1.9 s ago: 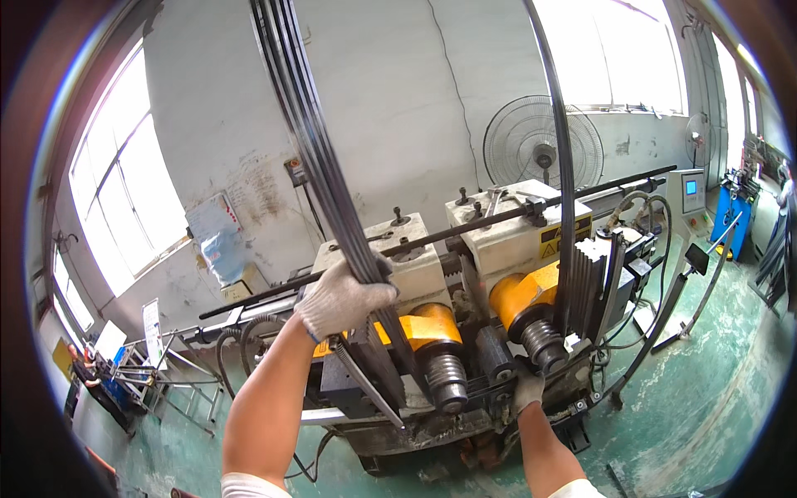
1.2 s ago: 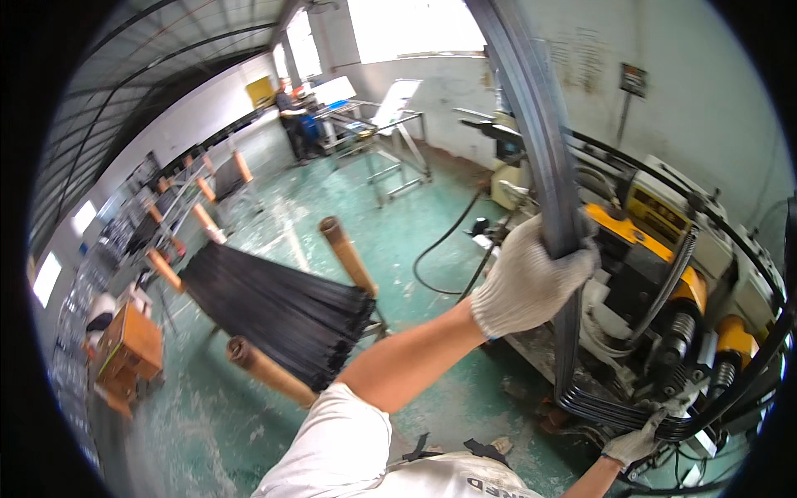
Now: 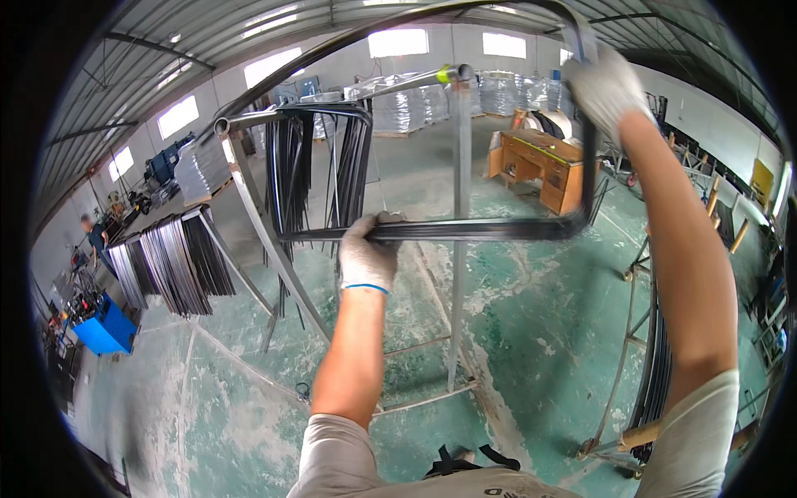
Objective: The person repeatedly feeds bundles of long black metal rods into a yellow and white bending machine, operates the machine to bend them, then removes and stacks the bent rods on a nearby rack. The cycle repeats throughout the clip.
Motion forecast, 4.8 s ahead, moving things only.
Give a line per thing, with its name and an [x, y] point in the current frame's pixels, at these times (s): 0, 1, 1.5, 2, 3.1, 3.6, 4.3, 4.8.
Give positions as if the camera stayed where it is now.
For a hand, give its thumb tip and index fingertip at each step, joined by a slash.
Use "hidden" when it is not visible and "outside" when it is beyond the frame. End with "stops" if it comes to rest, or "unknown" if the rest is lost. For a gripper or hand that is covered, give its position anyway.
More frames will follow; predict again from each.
bundle of long black metal rods: hidden hidden hidden hidden [710, 373] [703, 377] [706, 368] [687, 431]
left hand: [371, 219]/[376, 215] [548, 368]/[545, 368] [719, 386]/[721, 378] [710, 394]/[710, 390] [712, 394]/[712, 391] [711, 399]/[711, 395] [716, 405]/[721, 401] [663, 461]/[659, 466]
right hand: [575, 84]/[581, 82] [621, 446]/[628, 441] outside [677, 443]/[689, 447] [685, 441]/[681, 448] [678, 446]/[678, 453] [677, 445]/[675, 452] outside

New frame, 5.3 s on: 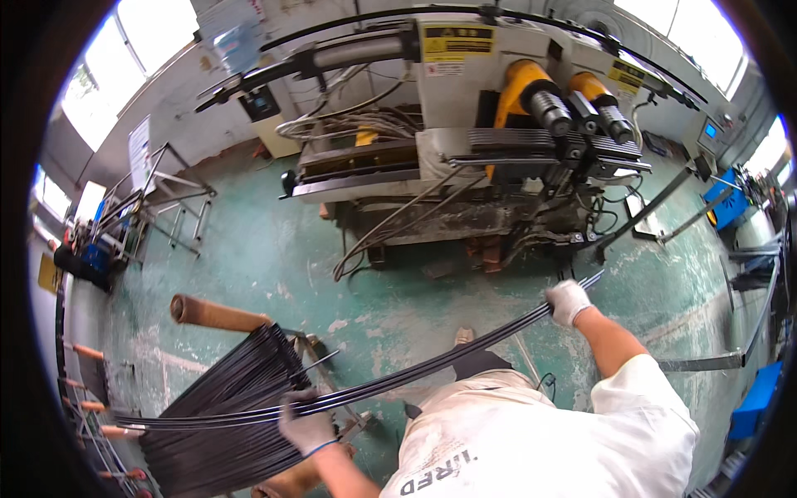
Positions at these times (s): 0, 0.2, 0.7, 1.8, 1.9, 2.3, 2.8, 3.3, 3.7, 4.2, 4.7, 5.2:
bundle of long black metal rods: [405, 375] [434, 332] [498, 198] [542, 156] [549, 155] [551, 152] [544, 175] [524, 150] [502, 152] [477, 167] [465, 157] [467, 157]
left hand: [290, 395]/[295, 396] [233, 355]/[236, 349] [296, 176]/[307, 169] [360, 144]/[371, 142] [349, 146]/[360, 143] [358, 148]/[367, 147] [346, 152]/[354, 147] [414, 140]/[423, 141] [307, 160]/[318, 154] [228, 183]/[239, 177] [246, 183]/[247, 177] [247, 182]/[245, 174]
right hand: [557, 306]/[557, 302] [604, 266]/[605, 263] [593, 206]/[587, 204] [576, 151]/[572, 147] [564, 151]/[563, 150] [570, 140]/[568, 141] [586, 172]/[581, 177] [562, 189]/[563, 199] [547, 220]/[547, 225] [527, 214]/[526, 217] [515, 219]/[522, 219] [519, 228]/[520, 230]

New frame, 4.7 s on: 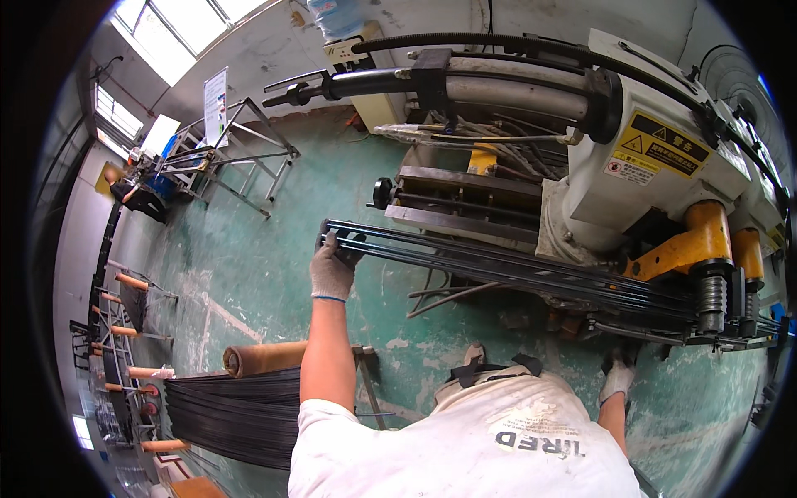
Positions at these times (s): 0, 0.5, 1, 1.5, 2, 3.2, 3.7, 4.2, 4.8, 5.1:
bundle of long black metal rods: [604, 290] [605, 290] [633, 300] [642, 332] [637, 326] [692, 304] [705, 313] [691, 316] stops
left hand: [328, 233]/[331, 220] [330, 234]/[328, 217] [312, 230]/[325, 220] [382, 297]/[401, 296] [501, 311]/[501, 302] [508, 224]/[518, 209] [701, 122]/[674, 93] unknown
right hand: [615, 351]/[620, 346] [614, 360]/[614, 359] [597, 357]/[595, 360] [608, 368]/[605, 372] [625, 367]/[624, 369] [727, 309]/[718, 303] [725, 296]/[722, 289] stops

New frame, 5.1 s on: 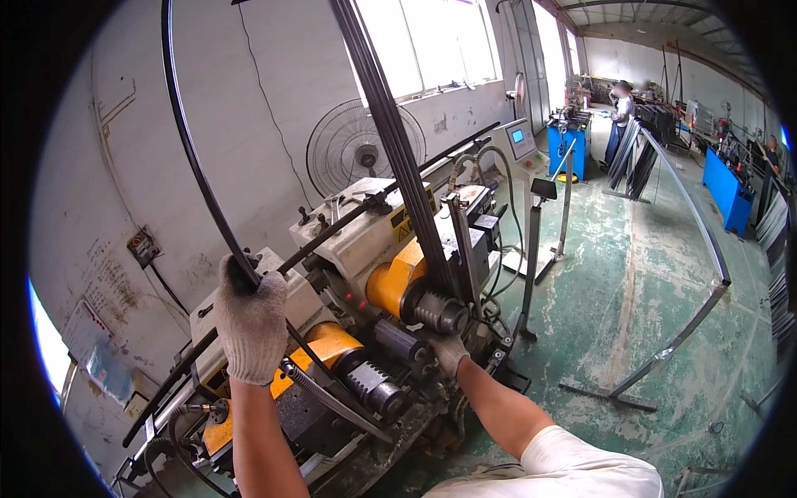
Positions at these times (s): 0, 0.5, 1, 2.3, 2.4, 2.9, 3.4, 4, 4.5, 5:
bundle of long black metal rods: [423, 371] [423, 367] [429, 368] [426, 372] [424, 371] [479, 394] outside hidden hidden hidden
left hand: [270, 276]/[257, 272] [268, 276]/[256, 271] [253, 271]/[236, 264] [243, 330]/[254, 303] [237, 323]/[253, 301] outside unknown
right hand: [421, 334]/[420, 327] [421, 334]/[419, 328] [427, 339]/[424, 334] [434, 345]/[430, 343] [433, 345]/[427, 342] [476, 372]/[465, 369] outside unknown

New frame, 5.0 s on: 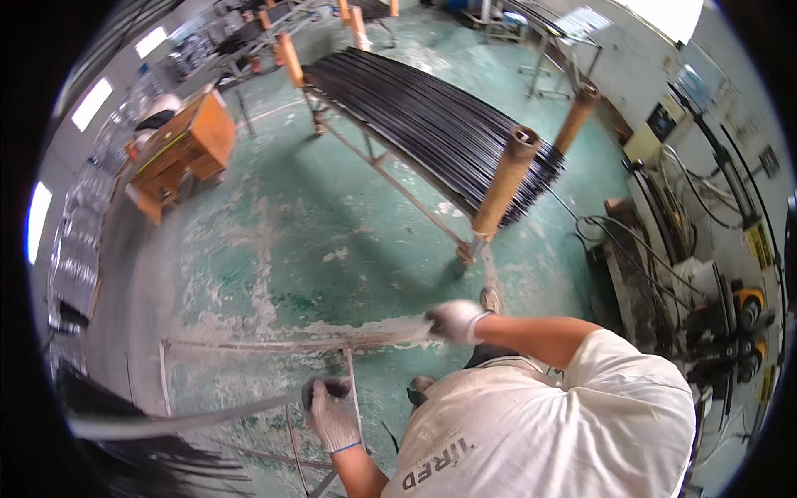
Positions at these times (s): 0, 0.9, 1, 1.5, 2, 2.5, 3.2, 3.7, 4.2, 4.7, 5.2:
bundle of long black metal rods: hidden [468, 114] [468, 114] [467, 112] [471, 109] [503, 138] [590, 223] [690, 275] [716, 304] [725, 327] [716, 335]
left hand: [311, 383]/[318, 380] [513, 135]/[511, 134] [514, 134]/[511, 134] [515, 134]/[511, 134] [522, 130]/[520, 127] [547, 182]/[542, 184] [577, 158]/[578, 160] [694, 198]/[694, 201] [694, 186]/[694, 191] [701, 222]/[701, 229] [694, 199]/[696, 206]
right hand: [436, 332]/[433, 319] [504, 180]/[517, 175] [504, 180]/[516, 176] [514, 171]/[520, 174] [515, 160]/[521, 166] [582, 236]/[588, 242] [647, 382]/[648, 382] [685, 355]/[687, 351] [718, 379]/[714, 376] [728, 364]/[726, 359] [719, 353]/[715, 357]

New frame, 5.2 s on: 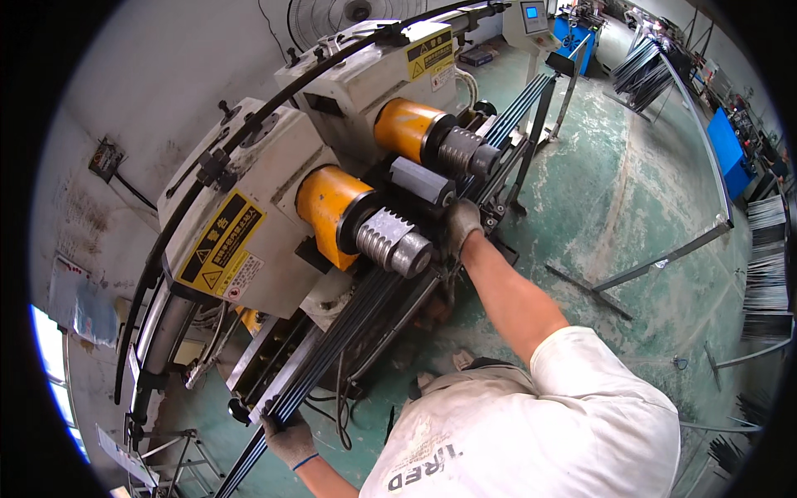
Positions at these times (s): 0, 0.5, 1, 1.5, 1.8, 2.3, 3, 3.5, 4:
bundle of long black metal rods: [421, 247] [434, 234] [423, 257] [381, 289] [374, 303] [346, 332] [369, 312] [428, 270] [458, 285]
left hand: [259, 414]/[263, 401] [280, 381]/[285, 367] [287, 377]/[292, 363] [255, 432]/[255, 420] [230, 474]/[227, 466] [227, 477]/[224, 466] [229, 473]/[226, 464] [239, 487]/[239, 471] [334, 402]/[335, 394]
right hand: [430, 205]/[431, 202] [481, 201]/[469, 204] [485, 250]/[487, 251] [485, 287]/[486, 292] [477, 318]/[476, 322] [458, 331]/[458, 332] [467, 344]/[469, 346] [452, 337]/[458, 343] [488, 287]/[493, 287]

